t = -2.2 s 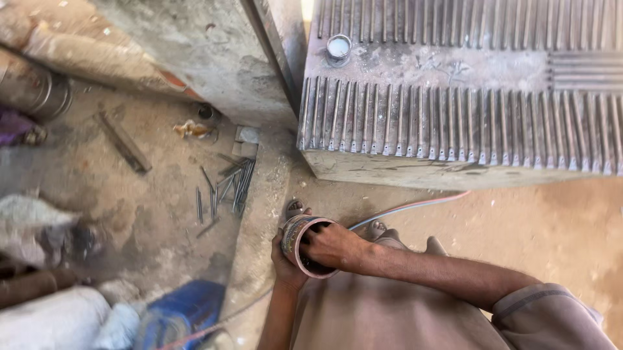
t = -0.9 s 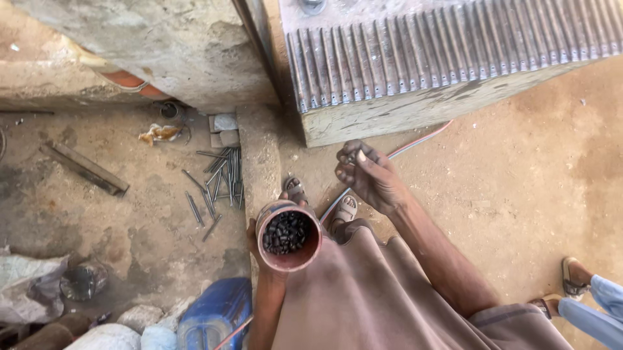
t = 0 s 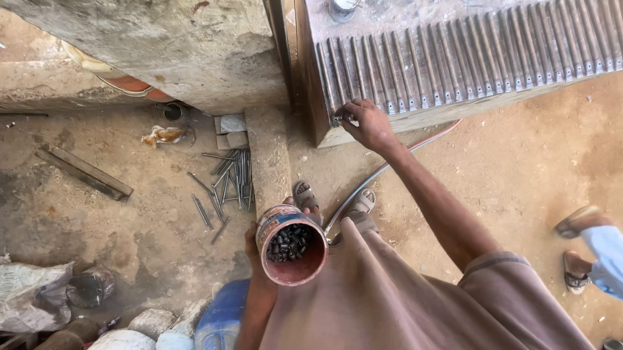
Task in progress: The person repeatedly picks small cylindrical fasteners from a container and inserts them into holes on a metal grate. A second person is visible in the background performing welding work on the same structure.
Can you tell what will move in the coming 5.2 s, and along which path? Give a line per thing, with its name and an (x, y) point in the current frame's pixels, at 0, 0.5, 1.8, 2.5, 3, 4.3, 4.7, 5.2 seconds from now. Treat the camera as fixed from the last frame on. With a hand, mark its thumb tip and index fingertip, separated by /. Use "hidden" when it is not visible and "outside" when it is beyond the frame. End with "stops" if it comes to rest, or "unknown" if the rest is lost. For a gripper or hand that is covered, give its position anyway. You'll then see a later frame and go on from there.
round pink container of fasteners: (291, 248) (290, 250) (287, 247) (295, 226) (291, 230) (287, 237) (288, 235) (295, 219)
left hand: (251, 220)/(289, 202) (253, 223)/(294, 206) (249, 220)/(290, 204) (262, 204)/(295, 191) (249, 209)/(287, 192) (246, 215)/(283, 201) (244, 212)/(284, 198) (262, 196)/(294, 190)
right hand: (341, 123)/(341, 114) (337, 120)/(336, 114) (334, 121)/(331, 109) (302, 227)/(293, 214) (334, 185)/(333, 180) (343, 121)/(340, 108) (339, 128)/(339, 112) (302, 226)/(291, 212)

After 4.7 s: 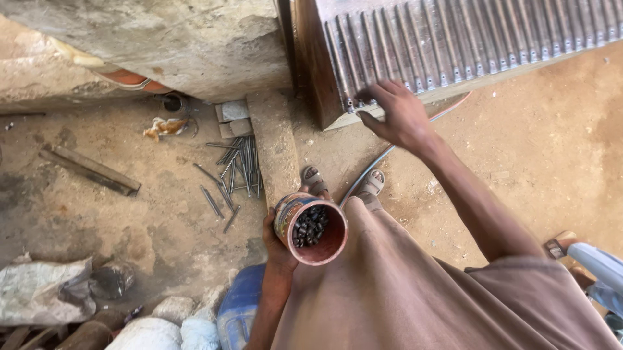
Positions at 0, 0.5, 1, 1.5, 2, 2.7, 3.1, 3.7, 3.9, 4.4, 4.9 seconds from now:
round pink container of fasteners: (312, 229) (318, 212) (322, 209) (323, 213) (324, 214) (324, 216) (324, 206) (330, 202) (332, 201) (367, 190) (393, 196)
left hand: (266, 210)/(305, 191) (282, 191)/(314, 182) (284, 184)/(321, 171) (280, 191)/(317, 175) (283, 191)/(317, 177) (282, 191)/(318, 177) (286, 180)/(319, 173) (300, 179)/(332, 166) (301, 180)/(331, 169) (336, 174)/(360, 157) (358, 183)/(384, 163)
right hand: (359, 114)/(359, 97) (328, 220)/(315, 207) (355, 211)/(352, 197) (375, 97)/(374, 91) (367, 94)/(369, 88) (370, 92)/(365, 84) (356, 208)/(353, 192) (328, 205)/(322, 193) (334, 207)/(330, 194) (372, 194)/(362, 185) (437, 204)/(425, 187)

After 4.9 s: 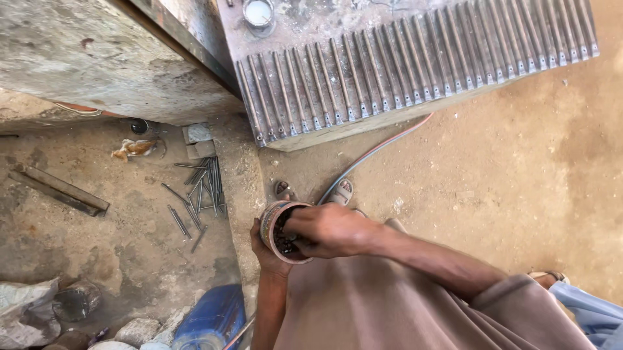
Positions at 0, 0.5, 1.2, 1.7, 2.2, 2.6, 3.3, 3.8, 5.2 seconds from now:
round pink container of fasteners: (290, 231) (260, 239) (248, 246) (255, 248) (255, 249) (256, 241) (305, 235) (308, 246) (298, 258)
left hand: (254, 220)/(284, 199) (216, 228)/(250, 208) (206, 232)/(243, 214) (211, 231)/(245, 217) (213, 232)/(249, 217) (212, 226)/(251, 209) (271, 226)/(288, 205) (271, 236)/(302, 214) (255, 255)/(283, 229)
right hand: (305, 246)/(293, 230) (304, 133)/(302, 124) (296, 132)/(291, 119) (296, 131)/(291, 117) (298, 134)/(292, 118) (287, 148)/(286, 132) (308, 234)/(301, 225) (324, 263)/(314, 244) (313, 124)/(312, 114)

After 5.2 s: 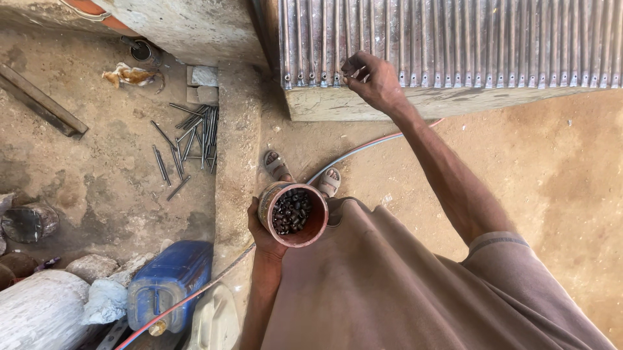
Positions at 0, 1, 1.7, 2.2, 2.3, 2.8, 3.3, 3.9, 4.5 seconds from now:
round pink container of fasteners: (294, 214) (292, 216) (291, 216) (291, 215) (291, 216) (292, 220) (291, 220) (291, 211) (307, 215)
left hand: (251, 199)/(285, 181) (249, 202)/(281, 188) (249, 202)/(280, 190) (247, 200)/(280, 184) (247, 200)/(281, 183) (248, 203)/(281, 185) (246, 203)/(280, 186) (252, 195)/(281, 177) (270, 196)/(304, 182)
right hand: (344, 79)/(345, 67) (331, 79)/(329, 61) (332, 77)/(329, 61) (344, 72)/(341, 53) (342, 72)/(336, 55) (334, 73)/(330, 57) (334, 76)/(331, 57) (309, 214)/(296, 202) (322, 236)/(304, 211)

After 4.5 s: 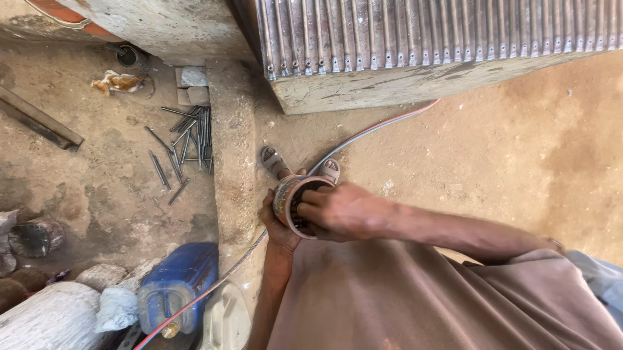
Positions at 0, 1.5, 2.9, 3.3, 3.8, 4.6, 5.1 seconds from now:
round pink container of fasteners: (306, 206) (300, 212) (319, 205) (317, 205) (306, 207) stops
small cylindrical metal fastener: hidden hidden hidden hidden (361, 130) (348, 59) (347, 62)
left hand: (267, 190)/(300, 173) (256, 197)/(286, 178) (285, 187)/(312, 172) (283, 187)/(312, 174) (263, 191)/(301, 176) stops
right hand: (321, 225)/(301, 202) (335, 66)/(327, 49) (324, 211)/(309, 200) (328, 212)/(315, 199) (365, 132)/(363, 113) (347, 61)/(344, 48) (344, 63)/(343, 53)

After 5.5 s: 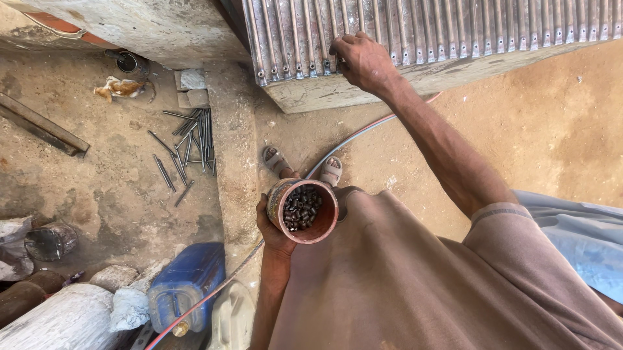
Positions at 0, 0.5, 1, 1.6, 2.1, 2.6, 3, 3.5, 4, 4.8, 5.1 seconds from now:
round pink container of fasteners: (305, 210) (305, 210) (308, 200) (317, 209) (317, 207) (321, 210) (311, 211) (307, 211) stops
small cylindrical metal fastener: hidden hidden hidden hidden hidden hidden (363, 129) (376, 61) (358, 53) (353, 60) (353, 59)
left hand: (261, 195)/(293, 177) (261, 195)/(293, 177) (271, 184)/(304, 167) (283, 193)/(308, 177) (282, 192)/(309, 177) (288, 190)/(318, 178) (272, 191)/(304, 178) (267, 191)/(298, 179) (265, 193)/(297, 179) stops
right hand: (336, 62)/(332, 50) (347, 59)/(335, 44) (319, 206)/(307, 196) (332, 217)/(325, 208) (330, 216)/(326, 209) (337, 218)/(334, 212) (367, 129)/(359, 121) (378, 64)/(372, 57) (360, 52)/(357, 44) (357, 55)/(344, 34) (356, 55)/(343, 35)

